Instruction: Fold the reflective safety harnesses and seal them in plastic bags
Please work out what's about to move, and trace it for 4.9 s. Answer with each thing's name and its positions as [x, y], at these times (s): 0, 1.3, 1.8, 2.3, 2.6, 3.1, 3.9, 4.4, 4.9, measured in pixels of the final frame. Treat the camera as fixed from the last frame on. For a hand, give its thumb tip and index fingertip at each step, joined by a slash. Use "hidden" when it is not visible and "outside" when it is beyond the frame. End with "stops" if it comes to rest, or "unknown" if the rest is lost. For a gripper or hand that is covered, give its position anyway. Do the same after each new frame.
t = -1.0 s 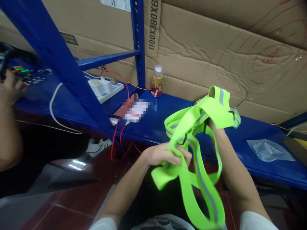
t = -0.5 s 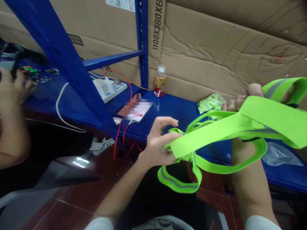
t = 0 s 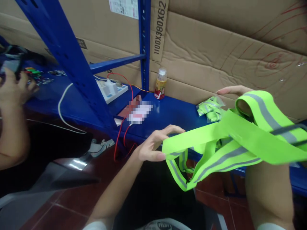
neon reflective safety harness: [230, 141] [211, 138] [217, 127] [208, 135] [185, 126] [183, 125] [184, 131] [186, 130] [189, 129]
left hand: [171, 156]/[178, 155] [181, 77]/[179, 75] [145, 30]/[139, 18] [154, 73]/[152, 61] [165, 85]/[162, 80] [169, 82]/[165, 84] [182, 93]/[178, 87] [183, 95]/[183, 90] [185, 88]/[183, 86]

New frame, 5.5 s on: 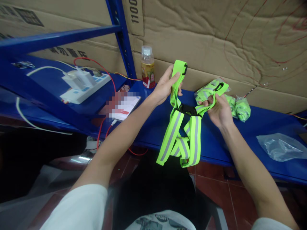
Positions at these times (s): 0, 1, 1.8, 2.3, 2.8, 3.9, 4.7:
neon reflective safety harness: [185, 125] [182, 134] [181, 135] [180, 137] [180, 137] [180, 134] [181, 132]
left hand: [182, 70]/[182, 69] [185, 111]/[192, 99] [183, 117]/[186, 108] [184, 117]/[185, 114] [189, 119]/[183, 112] [176, 115]/[179, 108] [184, 112]/[182, 107]
right hand: [214, 93]/[217, 99] [186, 112]/[199, 109] [193, 115]/[199, 114] [190, 120]/[190, 116] [186, 118]/[188, 111] [187, 115]/[190, 115] [190, 113]/[190, 111]

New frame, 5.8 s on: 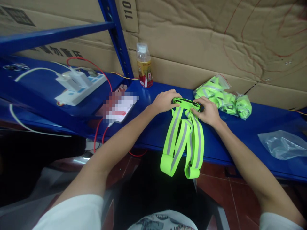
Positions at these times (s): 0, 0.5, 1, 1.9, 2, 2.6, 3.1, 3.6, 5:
neon reflective safety harness: [184, 133] [185, 133] [186, 134] [188, 128] [187, 127] [189, 123] [190, 122] [192, 121] [188, 121]
left hand: [179, 105]/[181, 100] [182, 107]/[182, 102] [180, 111]/[183, 105] [179, 111]/[181, 100] [179, 109]/[181, 100] [178, 108]/[179, 104] [186, 112]/[179, 108] [185, 110]/[178, 107] [185, 113]/[183, 99]
right hand: [191, 109]/[192, 104] [191, 110]/[193, 107] [191, 107]/[194, 109] [190, 111]/[195, 102] [194, 106]/[197, 103] [193, 109]/[195, 106] [193, 115]/[197, 107] [202, 115]/[200, 107] [193, 118]/[200, 107]

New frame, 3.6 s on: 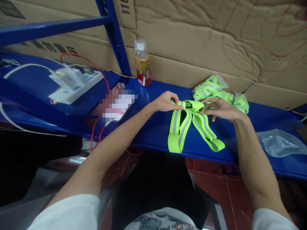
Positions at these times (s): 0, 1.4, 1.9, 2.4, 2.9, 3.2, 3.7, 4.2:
neon reflective safety harness: [190, 120] [186, 120] [188, 122] [190, 118] [189, 109] [190, 112] [187, 114] [187, 108]
left hand: [184, 109]/[176, 106] [183, 112]/[182, 98] [179, 113]/[182, 110] [180, 119]/[180, 109] [176, 107]/[181, 101] [175, 106]/[179, 105] [180, 111]/[177, 107] [179, 115]/[177, 109]
right hand: [201, 114]/[198, 106] [192, 117]/[199, 106] [196, 117]/[200, 112] [195, 121]/[197, 111] [189, 116]/[193, 101] [196, 114]/[193, 108] [193, 125]/[190, 108] [192, 121]/[194, 105]

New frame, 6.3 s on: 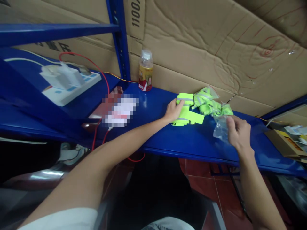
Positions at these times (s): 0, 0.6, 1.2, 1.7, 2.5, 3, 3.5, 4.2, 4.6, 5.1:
neon reflective safety harness: [186, 110] [174, 99] [180, 104] [181, 104] [173, 100] [172, 99] [178, 111] [170, 101] [181, 110] [182, 112]
clear plastic bag: [223, 128] [188, 119] [184, 124] [187, 120] [197, 106] [196, 107] [195, 104] [193, 100] [191, 91] [193, 92]
left hand: [182, 100]/[183, 105] [174, 86]/[176, 91] [187, 98]/[179, 100] [189, 99]/[182, 99] [177, 84]/[176, 95] [173, 80]/[176, 93] [190, 99]/[186, 107] [179, 88]/[174, 96] [189, 98]/[182, 107] [190, 103]/[186, 97]
right hand: [226, 118]/[221, 120] [181, 104]/[183, 112] [176, 112]/[182, 116] [178, 111]/[187, 108] [200, 104]/[202, 93] [198, 98]/[198, 100] unknown

